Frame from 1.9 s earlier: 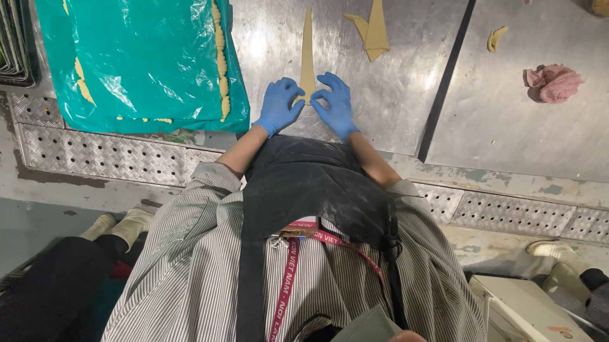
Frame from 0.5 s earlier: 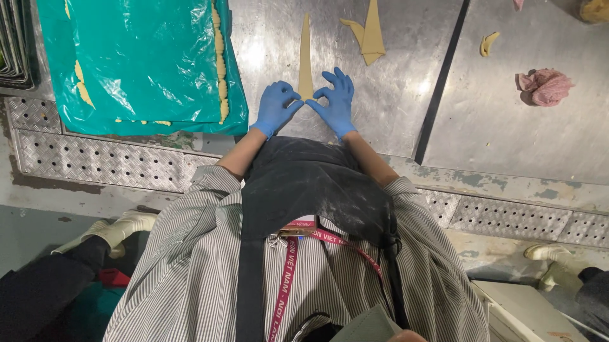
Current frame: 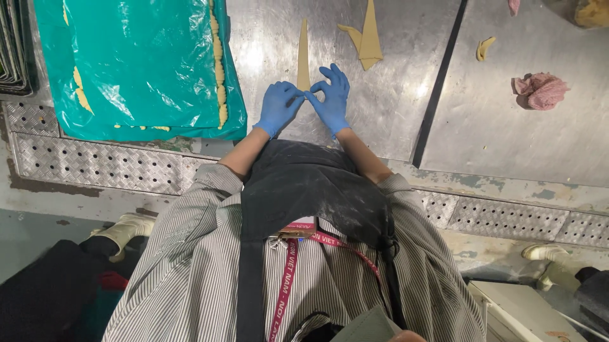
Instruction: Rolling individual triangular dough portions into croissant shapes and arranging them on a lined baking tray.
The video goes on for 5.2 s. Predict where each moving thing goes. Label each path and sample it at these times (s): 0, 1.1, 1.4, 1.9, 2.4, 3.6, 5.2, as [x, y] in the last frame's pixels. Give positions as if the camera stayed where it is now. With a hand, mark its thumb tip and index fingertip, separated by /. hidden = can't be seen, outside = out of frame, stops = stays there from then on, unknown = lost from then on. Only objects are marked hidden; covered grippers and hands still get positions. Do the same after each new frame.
dough triangle (first croissant): [304, 65] [318, 74] [317, 83] [325, 83] [330, 86] [333, 78] hidden
left hand: [304, 100]/[301, 98] [316, 77]/[316, 65] [319, 88]/[320, 74] [323, 83]/[331, 69] [330, 91]/[332, 68] [341, 94]/[343, 67] unknown
right hand: [305, 93]/[312, 93] [333, 82]/[332, 65] [326, 94]/[325, 96] [334, 90]/[336, 87] [347, 93]/[348, 84] [347, 94]/[349, 84] [375, 63]/[376, 59]

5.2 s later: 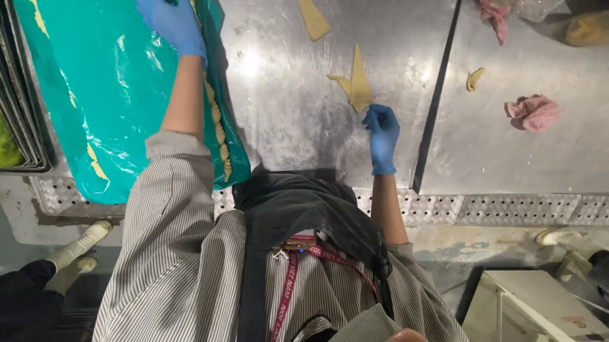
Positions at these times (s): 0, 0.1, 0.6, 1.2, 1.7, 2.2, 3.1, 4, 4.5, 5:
dough triangle (second croissant): [360, 82] [360, 82] [369, 79] [336, 122] [318, 138] [280, 147] [311, 150] [308, 143] [305, 151] [310, 146]
dough triangle with curled tip: [345, 85] [345, 85] [357, 90] [332, 139] [321, 154] [330, 151] [364, 137] stops
right hand: [370, 112]/[370, 108] [371, 104]/[377, 98] [366, 89]/[377, 82] [342, 122]/[345, 116] [326, 140]/[319, 137] [327, 151]/[331, 144] [306, 131]/[301, 125] [301, 98]/[299, 101] [296, 103]/[296, 90] [313, 177]/[314, 166]

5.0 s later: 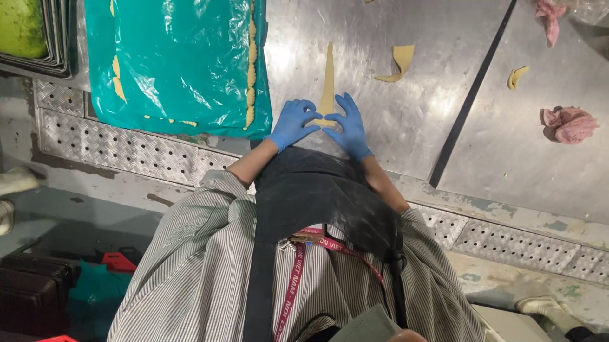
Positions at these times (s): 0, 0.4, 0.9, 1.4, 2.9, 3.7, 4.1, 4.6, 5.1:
dough triangle (second croissant): [327, 92] [323, 85] [322, 86] [320, 84] [322, 92] [335, 91] [341, 93] [345, 92] [346, 89]
left hand: [318, 128]/[318, 117] [319, 119]/[317, 117] [313, 114]/[313, 112] [314, 108]/[311, 105] [326, 98]/[327, 86] [332, 97]/[339, 82] [339, 101]/[344, 81] [344, 102]/[348, 77] [348, 104]/[350, 78]
right hand: [324, 129]/[327, 117] [323, 118]/[326, 114] [328, 117]/[331, 113] [321, 110]/[326, 107] [343, 90]/[340, 80] [346, 101]/[348, 101] [353, 101]/[355, 101] [362, 101]/[362, 96] [357, 101]/[358, 93]

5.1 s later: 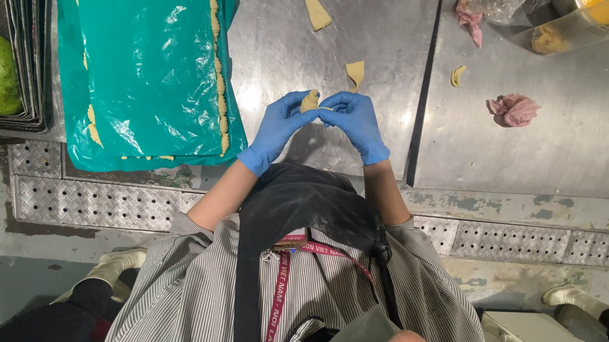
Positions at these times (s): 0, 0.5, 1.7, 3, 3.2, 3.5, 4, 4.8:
dough triangle (second croissant): [310, 102] [313, 99] [265, 61] outside outside outside outside outside
dough triangle with curled tip: [356, 74] [356, 74] [356, 74] [356, 74] [356, 74] [356, 74] [340, 87] [320, 120]
left hand: [312, 113]/[312, 92] [315, 113]/[313, 90] [257, 64]/[279, 61] outside outside outside [250, 13]/[241, 0] [317, 123]/[316, 120]
right hand: [321, 111]/[322, 104] [326, 110]/[324, 105] [281, 67]/[287, 65] [321, 71]/[318, 68] [345, 57]/[344, 55] [359, 70]/[358, 67] [347, 79]/[354, 79] [332, 108]/[334, 102]

